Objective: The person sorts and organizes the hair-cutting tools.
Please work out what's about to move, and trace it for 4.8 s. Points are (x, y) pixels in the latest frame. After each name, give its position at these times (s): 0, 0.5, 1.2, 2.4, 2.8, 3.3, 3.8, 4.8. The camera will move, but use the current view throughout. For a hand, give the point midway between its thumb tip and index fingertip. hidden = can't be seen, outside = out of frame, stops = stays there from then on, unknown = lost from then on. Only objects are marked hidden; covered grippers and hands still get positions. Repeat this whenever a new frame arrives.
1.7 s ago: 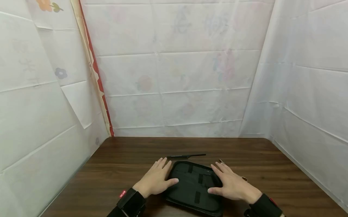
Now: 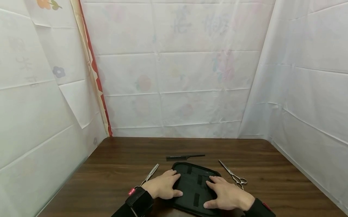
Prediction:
right hand: (201, 195) (201, 195) (201, 193) (198, 188) (198, 188) (197, 187) (197, 185) (202, 180)

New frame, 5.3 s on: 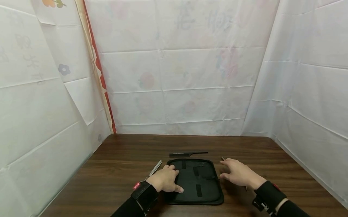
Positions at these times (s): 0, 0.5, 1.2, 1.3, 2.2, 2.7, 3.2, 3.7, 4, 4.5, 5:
silver pointed hair scissors: (224, 160) (224, 160) (234, 170) (234, 170) (236, 171) (234, 171) (233, 170) (231, 168) (229, 167) (221, 167) (213, 170)
right hand: (216, 171) (224, 170) (235, 181) (235, 180) (235, 178) (235, 178) (233, 179) (231, 177) (227, 177) (218, 177) (211, 180)

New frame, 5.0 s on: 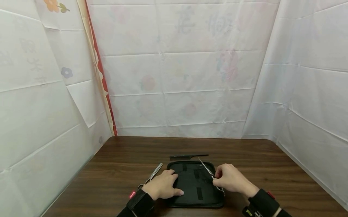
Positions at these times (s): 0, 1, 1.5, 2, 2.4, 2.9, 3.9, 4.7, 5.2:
silver pointed hair scissors: (212, 175) (205, 175) (202, 175) (200, 175) (198, 174) (196, 176) (193, 173) stops
right hand: (212, 182) (204, 182) (201, 181) (197, 179) (196, 179) (193, 181) (190, 179) (189, 178) (195, 174)

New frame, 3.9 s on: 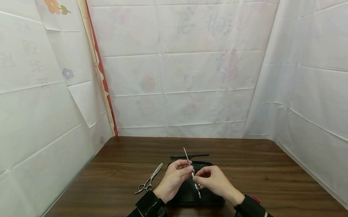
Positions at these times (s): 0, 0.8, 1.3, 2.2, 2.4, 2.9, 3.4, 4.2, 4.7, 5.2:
silver pointed hair scissors: (193, 173) (191, 173) (190, 174) (188, 173) (188, 173) (188, 173) (186, 171) (182, 169) (181, 168) (180, 166)
left hand: (188, 165) (187, 165) (187, 165) (186, 165) (186, 165) (186, 164) (184, 163) (181, 161) (180, 161) (179, 159)
right hand: (190, 179) (189, 178) (195, 173) (200, 180) (200, 181) (200, 186) stops

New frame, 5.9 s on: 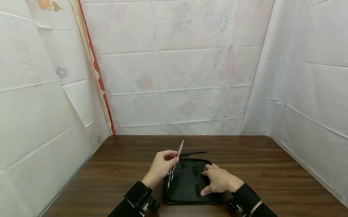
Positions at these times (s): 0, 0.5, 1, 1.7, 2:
silver pointed hair scissors: (175, 164) (175, 163) (173, 161) (170, 161) (168, 162)

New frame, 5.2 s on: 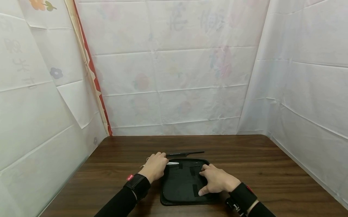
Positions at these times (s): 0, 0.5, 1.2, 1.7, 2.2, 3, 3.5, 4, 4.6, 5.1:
silver pointed hair scissors: (159, 163) (160, 164) (160, 164) (162, 165) (163, 166) (165, 165) (166, 165) (167, 165) stops
left hand: (160, 167) (161, 168) (161, 169) (161, 170) (163, 170) (164, 169) (165, 168) stops

